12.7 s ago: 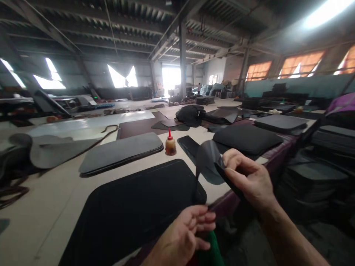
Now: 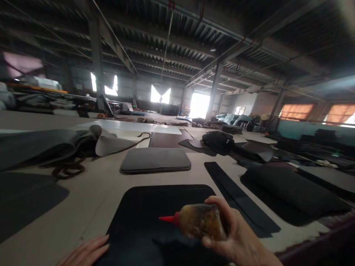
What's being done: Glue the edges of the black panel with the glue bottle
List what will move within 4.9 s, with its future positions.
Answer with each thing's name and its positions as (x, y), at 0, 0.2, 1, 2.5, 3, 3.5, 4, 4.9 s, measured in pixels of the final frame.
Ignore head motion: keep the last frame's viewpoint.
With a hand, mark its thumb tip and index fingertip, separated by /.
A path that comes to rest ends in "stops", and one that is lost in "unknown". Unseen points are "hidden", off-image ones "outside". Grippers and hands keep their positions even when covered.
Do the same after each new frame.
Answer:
glue bottle with red nozzle: (197, 221) (193, 230) (156, 250) (133, 264) (148, 257) (179, 246) (170, 245) (152, 244)
right hand: (203, 244)/(202, 208) (199, 249)/(200, 213) (156, 263)/(165, 233) (151, 265)/(136, 257) (159, 260)/(150, 251) (182, 259)/(180, 237) unknown

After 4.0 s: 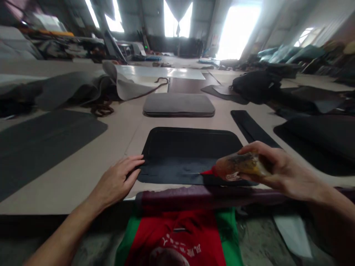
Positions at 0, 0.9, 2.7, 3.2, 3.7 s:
glue bottle with red nozzle: (191, 164) (175, 161) (314, 176) (309, 174) (269, 169)

